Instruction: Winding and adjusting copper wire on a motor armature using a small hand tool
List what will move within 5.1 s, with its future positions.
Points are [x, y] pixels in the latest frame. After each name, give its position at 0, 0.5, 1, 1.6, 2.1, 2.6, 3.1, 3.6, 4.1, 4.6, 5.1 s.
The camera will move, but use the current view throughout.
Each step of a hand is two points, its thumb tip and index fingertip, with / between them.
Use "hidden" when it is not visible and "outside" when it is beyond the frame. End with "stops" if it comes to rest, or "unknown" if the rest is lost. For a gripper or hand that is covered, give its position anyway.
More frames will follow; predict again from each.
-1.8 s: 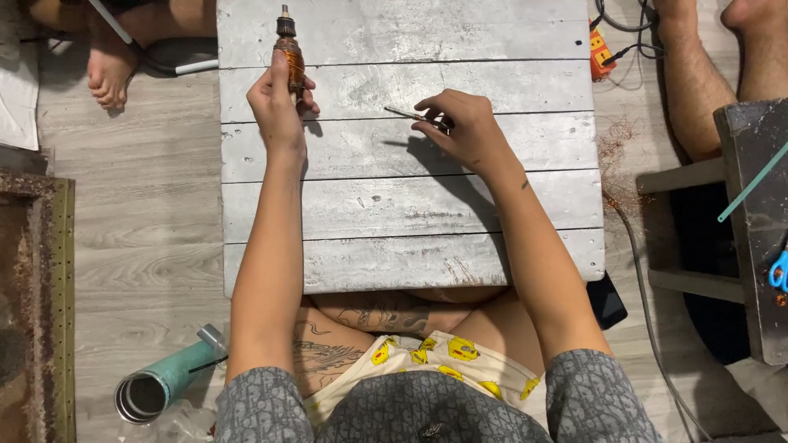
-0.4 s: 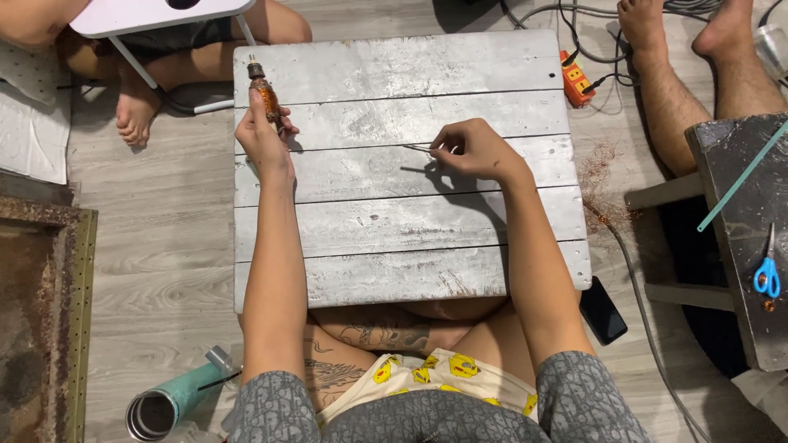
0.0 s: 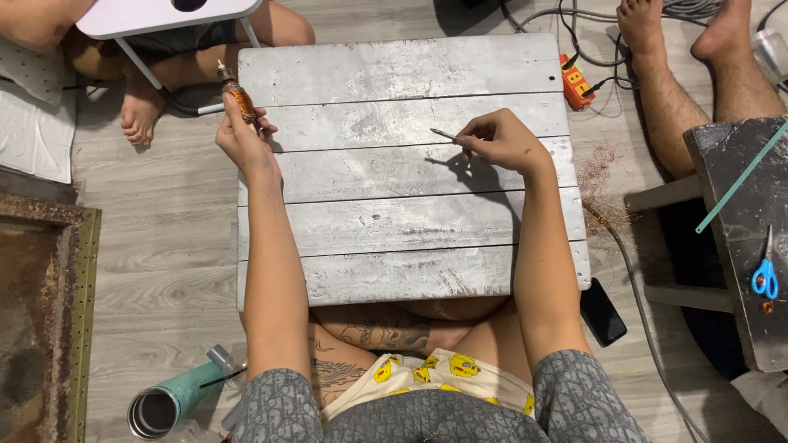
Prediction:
copper-wound motor armature: [243, 106] [283, 109] [308, 102] [373, 119] [407, 177] [403, 174] [389, 140] [390, 151] [404, 168] [400, 143] [386, 117]
thin metal tool wrapped with copper wire: [461, 140] [497, 98] [493, 117] [504, 132] stops
left hand: [222, 94]/[247, 107] [270, 99]/[291, 115] [301, 89]/[318, 110] [374, 109]/[377, 126] [405, 176]/[400, 165] [395, 171]/[398, 167] [381, 137]/[382, 134] [381, 143]/[388, 140] [394, 164]/[395, 157] [397, 148]/[401, 146] [400, 120]/[399, 129]
right hand: [463, 141]/[458, 144] [493, 95]/[487, 97] [492, 119]/[498, 116] [400, 149]/[397, 168] [427, 150]/[413, 152] [421, 146]/[432, 157] [399, 151]/[408, 158] [425, 163]/[421, 171] [428, 137]/[424, 142] [416, 142]/[416, 143] [405, 136]/[399, 133]

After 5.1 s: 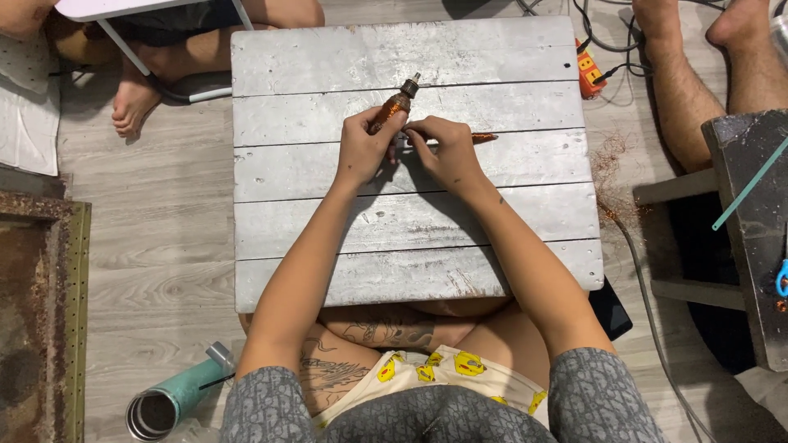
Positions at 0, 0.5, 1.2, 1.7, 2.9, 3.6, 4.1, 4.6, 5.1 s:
copper-wound motor armature: [390, 112] [361, 96] [282, 80] [264, 79] [322, 93] [376, 119] [410, 171] [376, 125] [405, 188]
thin metal tool wrapped with copper wire: [467, 139] [421, 129] [429, 120] [436, 127] [509, 137] stops
left hand: [405, 115]/[404, 124] [365, 90]/[368, 115] [278, 74]/[295, 75] [259, 73]/[276, 72] [317, 83]/[326, 100] [364, 107]/[383, 107] [404, 170]/[396, 160] [368, 122]/[361, 123] [399, 186]/[398, 170]
right hand: [410, 132]/[404, 129] [419, 140]/[410, 125] [440, 128]/[426, 117] [436, 132]/[441, 133] [343, 106]/[345, 88] [414, 175]/[409, 194] [424, 136]/[416, 144] [397, 170]/[401, 182] [425, 161]/[421, 167]

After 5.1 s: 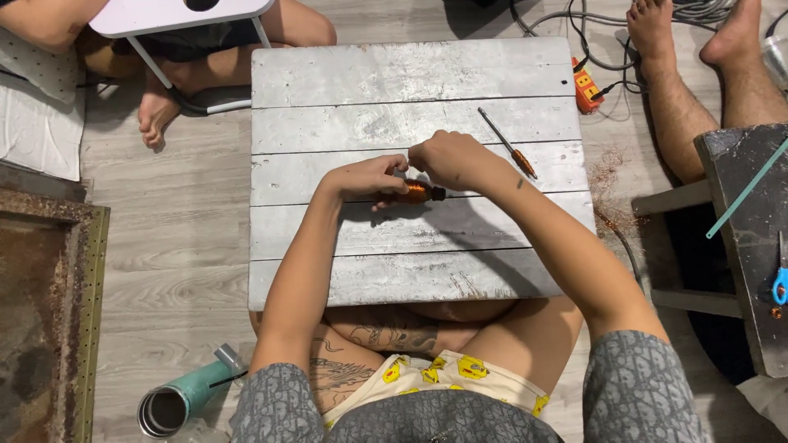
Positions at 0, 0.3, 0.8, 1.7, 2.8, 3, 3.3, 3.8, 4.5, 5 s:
copper-wound motor armature: [409, 191] [401, 154] [378, 118] [409, 180] [396, 117] [381, 109] [376, 109] [403, 123] [403, 124] [390, 124]
left hand: [403, 189]/[402, 174] [398, 154]/[393, 141] [369, 117]/[375, 104] [404, 185]/[419, 176] [400, 107]/[400, 130] [382, 100]/[387, 124] [376, 98]/[381, 123] [410, 116]/[410, 140] [400, 115]/[407, 129] [378, 108]/[401, 109]
right hand: [428, 164]/[425, 171] [423, 168]/[422, 169] [411, 148]/[405, 164] [422, 154]/[423, 161] [425, 126]/[421, 126] [435, 118]/[431, 119] [427, 120]/[428, 104] [413, 127]/[417, 126] [417, 134]/[414, 136] [419, 134]/[418, 135]

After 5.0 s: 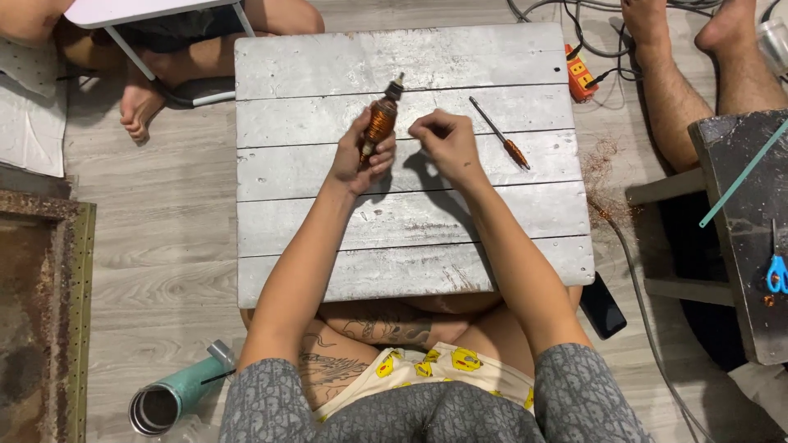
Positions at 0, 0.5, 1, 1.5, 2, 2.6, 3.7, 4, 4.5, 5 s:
copper-wound motor armature: [380, 122] [378, 129] [399, 172] [435, 198] [461, 199] [445, 202] [413, 210] [414, 221] [391, 235] [391, 237]
left hand: [367, 105]/[391, 107] [362, 119]/[379, 112] [383, 172]/[388, 148] [415, 209]/[403, 175] [370, 253]/[365, 232] [455, 226]/[447, 195] [419, 212]/[429, 200] [418, 234]/[430, 211] [406, 231]/[411, 224] [415, 247]/[415, 239]
right hand: [410, 131]/[408, 132] [393, 151]/[389, 127] [396, 182]/[395, 155] [433, 201]/[426, 179] [463, 205]/[467, 182] [453, 205]/[460, 186] [457, 213]/[455, 199] [437, 231]/[420, 248] [414, 265]/[408, 278] [408, 256]/[401, 273]

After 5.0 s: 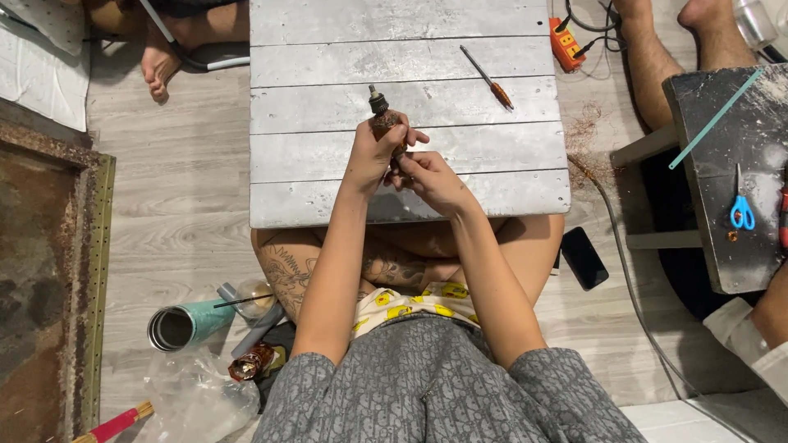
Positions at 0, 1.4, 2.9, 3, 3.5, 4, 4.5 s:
copper-wound motor armature: [388, 130] [398, 159] [392, 150] [390, 157] [401, 142] [402, 131] [398, 135]
left hand: [407, 125]/[408, 128] [409, 176]/[397, 179] [399, 174]/[384, 173] [394, 181]/[382, 181] [399, 151]/[394, 143] [410, 125]/[405, 129] [397, 138]/[391, 136]
right hand: [403, 158]/[396, 173] [422, 136]/[419, 137] [418, 142]/[427, 139] [418, 153]/[428, 146] [417, 152]/[436, 150] [422, 137]/[442, 160] [424, 120]/[419, 153]

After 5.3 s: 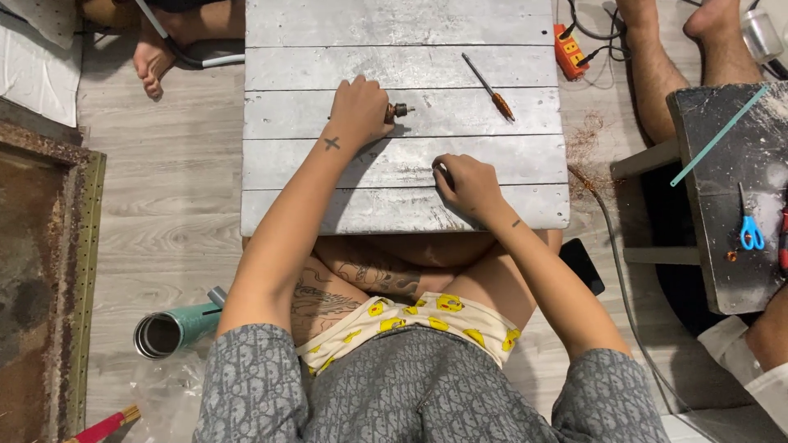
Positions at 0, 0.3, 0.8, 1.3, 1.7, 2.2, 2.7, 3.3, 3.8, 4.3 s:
copper-wound motor armature: [379, 112] [383, 116] [380, 118] [380, 118] [377, 124] [373, 125] [381, 124] [383, 111] [396, 61] [399, 65]
left hand: [386, 119]/[373, 113] [407, 139]/[374, 114] [410, 118]/[380, 58] [330, 93]/[329, 70] [379, 137]/[377, 98] [378, 135]/[380, 107] [383, 136]/[378, 117] [385, 126]/[373, 119] [405, 68]/[404, 72] [402, 63]/[404, 74]
right hand: [438, 172]/[437, 166] [439, 170]/[438, 165] [439, 170]/[436, 164] [445, 163]/[445, 157] [402, 123]/[406, 119] [385, 118]/[388, 116] [394, 135]/[393, 133] [396, 121]/[397, 122] [407, 66]/[406, 65] [409, 69]/[409, 67]

